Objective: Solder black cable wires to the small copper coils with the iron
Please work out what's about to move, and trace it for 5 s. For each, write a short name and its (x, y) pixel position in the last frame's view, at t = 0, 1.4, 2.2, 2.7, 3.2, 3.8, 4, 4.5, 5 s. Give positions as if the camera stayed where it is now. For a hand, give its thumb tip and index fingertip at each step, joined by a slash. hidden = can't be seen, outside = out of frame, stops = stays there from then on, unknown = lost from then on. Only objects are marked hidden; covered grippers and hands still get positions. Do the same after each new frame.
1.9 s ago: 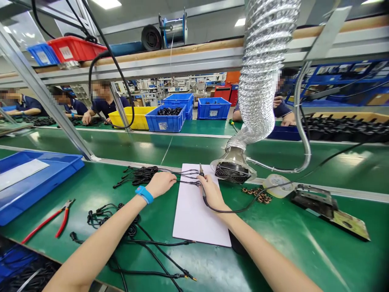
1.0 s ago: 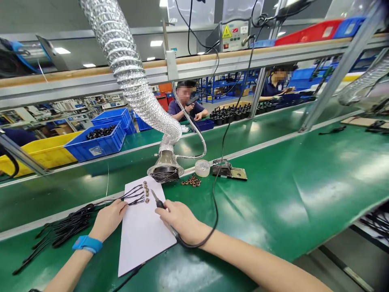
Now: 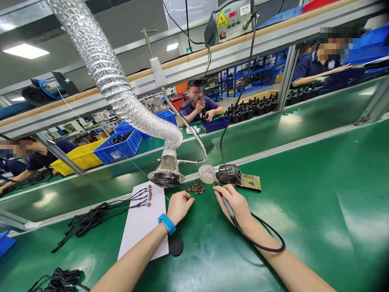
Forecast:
small copper coil: hidden (193, 203) (171, 247) stops
left hand: (192, 198)/(190, 199) (195, 205)/(195, 204) (175, 253)/(173, 250) (167, 244)/(169, 254) (166, 242)/(166, 253) (169, 241)/(168, 253) (172, 239)/(169, 244) (169, 238)/(169, 247) (170, 238)/(167, 248)

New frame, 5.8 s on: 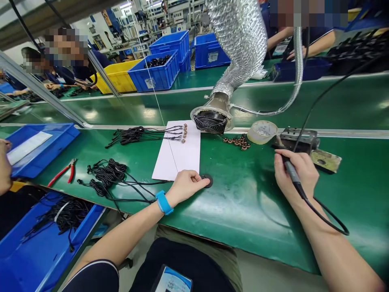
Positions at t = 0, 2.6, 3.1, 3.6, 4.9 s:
soldering iron: (291, 170) hidden hidden (257, 193) (218, 185)
bundled black cable: hidden (105, 172) (109, 169) (85, 170) (138, 166)
left hand: (210, 181)/(200, 187) (140, 185)/(141, 186) (157, 198)/(159, 197) (128, 138)/(134, 134) (199, 186)/(198, 189)

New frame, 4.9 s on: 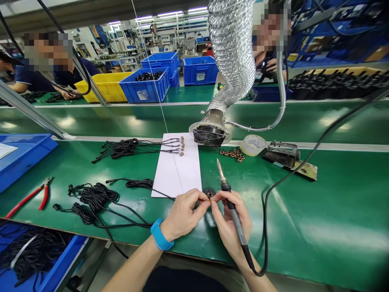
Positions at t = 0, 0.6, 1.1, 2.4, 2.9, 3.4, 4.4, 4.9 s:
soldering iron: (230, 201) (226, 201) (224, 203) (225, 204) (225, 207) (228, 205) (248, 200) (246, 205)
left hand: (209, 203)/(207, 206) (204, 201)/(205, 207) (204, 201)/(205, 210) (203, 200)/(204, 205) (207, 215)/(208, 217) (210, 211)/(209, 214) (205, 189)/(205, 192) (205, 190)/(206, 194)
right hand: (214, 203)/(218, 194) (210, 205)/(215, 197) (210, 206)/(212, 197) (208, 205)/(213, 195) (212, 211)/(210, 198) (212, 207)/(212, 195) (238, 193)/(233, 184) (237, 199)/(230, 196)

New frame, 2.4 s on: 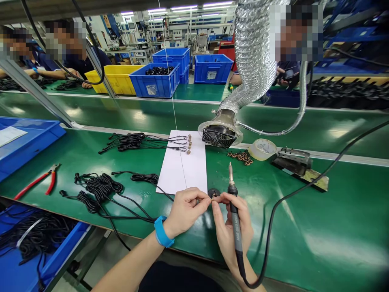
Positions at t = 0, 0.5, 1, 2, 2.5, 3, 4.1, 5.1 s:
soldering iron: (234, 207) (234, 210) (237, 208) (258, 205) (255, 210) (257, 210) (257, 211) (224, 195)
bundled black cable: (145, 178) (145, 178) (147, 178) (152, 175) (153, 173) (152, 173) stops
left hand: (210, 200)/(211, 205) (213, 216)/(214, 218) (217, 213)/(216, 215) (211, 189)/(211, 192) stops
right hand: (216, 206)/(222, 196) (220, 212)/(219, 200) (220, 209)/(222, 197) (247, 197)/(243, 187) (245, 203)/(238, 199) (246, 203)/(240, 197) (248, 204)/(241, 199) (218, 192)/(214, 178)

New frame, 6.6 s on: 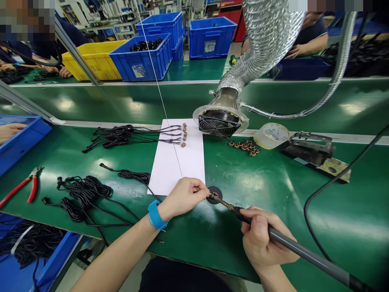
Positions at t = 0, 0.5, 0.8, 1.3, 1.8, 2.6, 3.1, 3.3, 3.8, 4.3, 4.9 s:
soldering iron: (265, 229) (267, 227) (267, 227) (266, 226) (264, 226) (265, 224) (273, 228) (273, 228) (273, 228) (241, 209) (228, 203)
right hand: (254, 214)/(244, 214) (259, 214)/(246, 212) (260, 211)/(247, 212) (258, 212)/(246, 213) (255, 210)/(243, 211) (256, 210)/(245, 211) (269, 213)/(254, 214) (270, 214)/(255, 213) (269, 213)/(255, 213) (228, 200)/(228, 189) (219, 198)/(215, 184)

